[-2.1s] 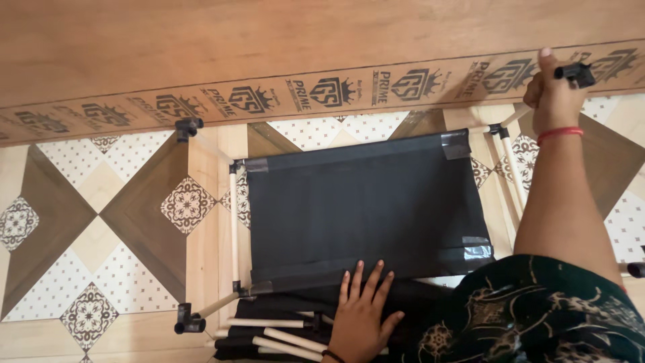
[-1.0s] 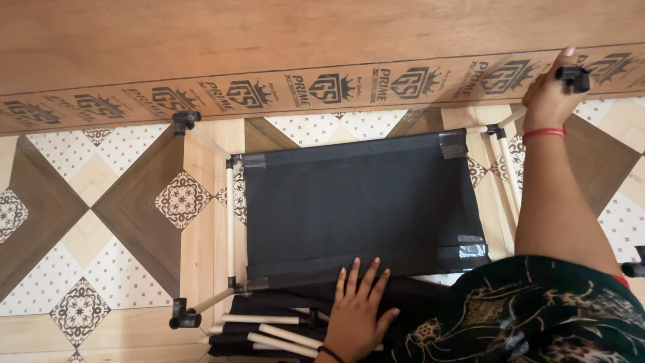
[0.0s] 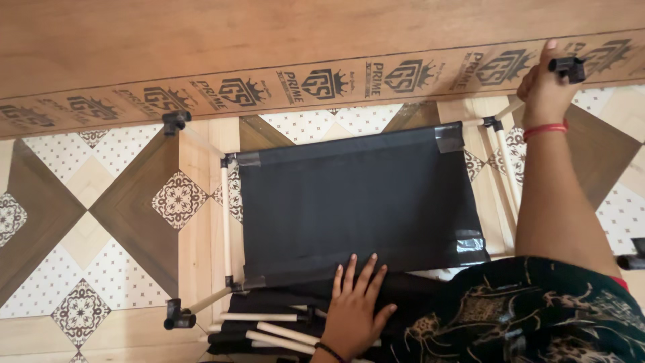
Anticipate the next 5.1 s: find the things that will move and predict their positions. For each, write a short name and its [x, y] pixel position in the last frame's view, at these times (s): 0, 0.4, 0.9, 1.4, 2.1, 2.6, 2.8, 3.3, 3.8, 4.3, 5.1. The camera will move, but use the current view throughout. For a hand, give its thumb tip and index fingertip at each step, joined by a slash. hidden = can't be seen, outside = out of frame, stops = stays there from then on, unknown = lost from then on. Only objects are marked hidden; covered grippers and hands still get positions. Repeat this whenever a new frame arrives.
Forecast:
short white pipe: [296, 336] [296, 336] [296, 336] [296, 336] [296, 336] [314, 332] [313, 330] [313, 333] [306, 324] [316, 332] [302, 336]
left hand: [394, 306]/[382, 267] [392, 309]/[381, 270] [353, 322]/[350, 298] [302, 349]/[313, 333] [326, 327]/[330, 307] [310, 332]/[313, 327] [307, 338]/[310, 325] [309, 332]/[310, 327] [304, 332]/[302, 321] [309, 340]/[314, 333] [306, 336]/[309, 328]
right hand: [550, 44]/[544, 71] [507, 123]/[528, 115] [443, 219]/[443, 211] [374, 348]/[366, 331] outside/[352, 327] [361, 346]/[357, 310] [380, 326]/[381, 314] [354, 353]/[357, 354] outside [390, 339]/[379, 314] [375, 326]/[369, 306]

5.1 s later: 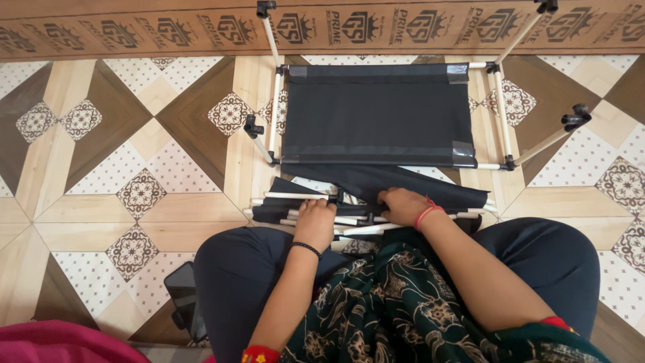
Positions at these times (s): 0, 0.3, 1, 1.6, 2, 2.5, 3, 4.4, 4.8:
black fabric shelf panel with two white rods: [369, 207] [366, 208] [363, 195] [395, 177] [404, 124] [415, 35] [398, 68] [378, 134] [382, 134]
left hand: [327, 219]/[330, 214] [329, 211]/[327, 210] [333, 196]/[321, 207] [280, 188]/[288, 193] [274, 182]/[291, 192] [266, 179]/[283, 190] [278, 176]/[294, 186] [243, 124]/[247, 113] [243, 124]/[248, 113]
right hand: [384, 215]/[380, 203] [383, 221]/[380, 204] [380, 192]/[386, 183] [438, 161]/[454, 146] [530, 97]/[553, 89] outside [424, 49]/[432, 38] [398, 151]/[396, 139] [394, 153]/[393, 141]

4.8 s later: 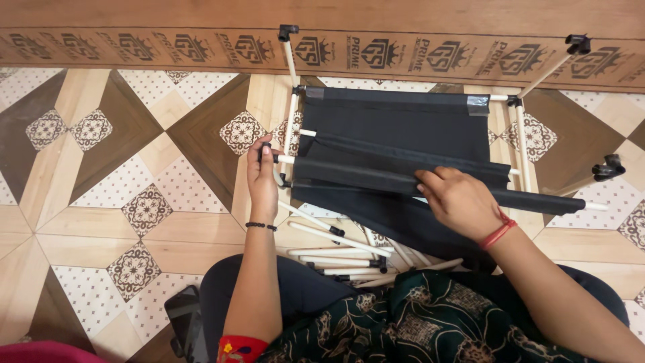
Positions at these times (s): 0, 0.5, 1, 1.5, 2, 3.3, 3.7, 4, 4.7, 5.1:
black fabric shelf panel with two white rods: [415, 175] [415, 177] [414, 177] [421, 177] [426, 179] [417, 181] [415, 179] [418, 178] [426, 194] [416, 189]
left hand: [266, 149]/[271, 138] [266, 149]/[271, 139] [265, 149]/[269, 140] [265, 148]/[269, 141] [263, 149]/[266, 140] [259, 149]/[264, 141] [257, 151]/[262, 142] [259, 150]/[263, 141] [312, 138]/[280, 122] [593, 192]/[597, 168]
right hand: [421, 189]/[420, 176] [421, 192]/[418, 174] [418, 190]/[418, 174] [417, 181]/[417, 170] [416, 176]/[415, 174] [396, 182]/[415, 181] [393, 173]/[409, 177] [392, 171]/[409, 175] [580, 139]/[579, 132] [604, 177]/[607, 148]

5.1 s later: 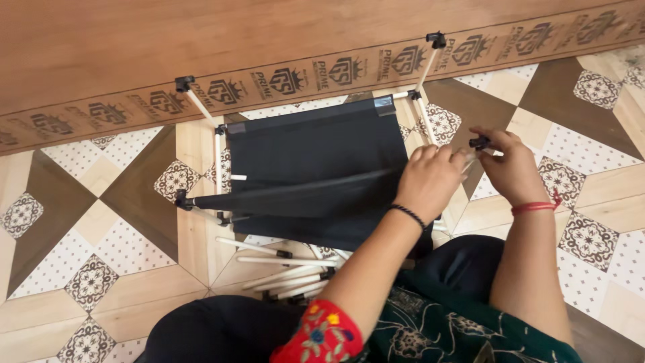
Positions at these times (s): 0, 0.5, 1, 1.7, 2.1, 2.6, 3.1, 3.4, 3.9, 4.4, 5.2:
left hand: [465, 173]/[463, 152] [452, 165]/[457, 155] [450, 158]/[455, 151] [447, 157]/[456, 145] [449, 158]/[456, 146] [448, 157]/[450, 154] [446, 161]/[450, 158] [451, 159]/[451, 155] [422, 161]/[422, 161] [424, 162]/[422, 160] [305, 200]/[312, 197]
right hand: [481, 156]/[475, 130] [492, 153]/[486, 139] [487, 155]/[482, 141] [484, 154]/[477, 137] [484, 150]/[474, 135] [489, 151]/[489, 128] [485, 154]/[484, 132] [485, 154]/[484, 132] [481, 154]/[484, 138] [481, 154]/[485, 139] [420, 145]/[424, 136]

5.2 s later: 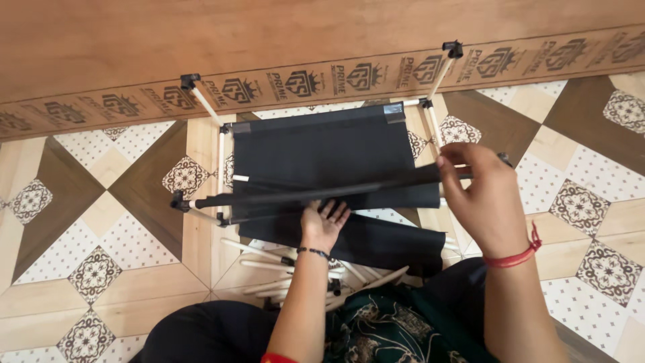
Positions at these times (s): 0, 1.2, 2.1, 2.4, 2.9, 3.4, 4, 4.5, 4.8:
black fabric shelf panel with two white rods: [338, 196] [350, 154] [319, 142] [324, 148] [315, 145] [304, 128] [276, 211] [334, 252] [331, 252]
left hand: [313, 203]/[320, 200] [328, 151]/[344, 137] [321, 270]/[324, 272] [240, 175]/[251, 181] [188, 106]/[191, 107] [174, 161]/[183, 158] [258, 325]/[261, 271] [285, 331]/[278, 308] [271, 323]/[290, 316]
right hand: [440, 161]/[444, 152] [312, 117]/[332, 111] [303, 93]/[304, 87] [293, 90]/[294, 81] [292, 86]/[294, 76] [281, 57]/[273, 40] [312, 269]/[258, 234] [318, 341]/[285, 314] [312, 348]/[283, 322]

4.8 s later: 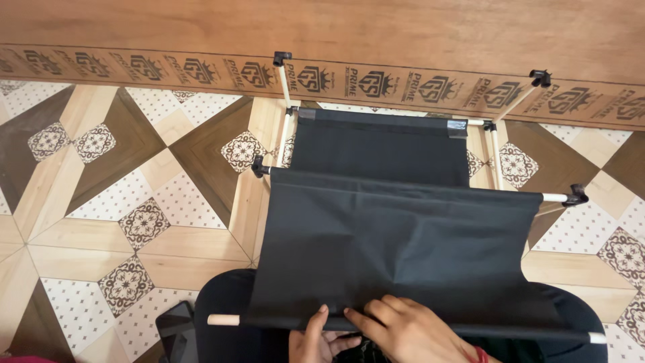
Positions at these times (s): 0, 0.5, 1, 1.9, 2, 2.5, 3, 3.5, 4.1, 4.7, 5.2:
black fabric shelf panel with two white rods: [398, 252] [398, 242] [395, 238] [398, 258] [394, 254] [397, 239] [391, 229] stops
left hand: [322, 311]/[336, 308] [315, 281]/[333, 288] [314, 272]/[322, 291] [318, 314]/[335, 329] [342, 337]/[347, 357] [252, 148]/[247, 148] [261, 150]/[272, 167] stops
right hand: [377, 341]/[351, 309] [413, 315]/[402, 290] [424, 306]/[413, 284] [427, 356]/[424, 318] [428, 329]/[431, 300] [276, 172]/[274, 156] [277, 183]/[282, 188] [286, 187]/[290, 182] [274, 178]/[280, 186] [277, 186]/[294, 181] [273, 183]/[275, 185]

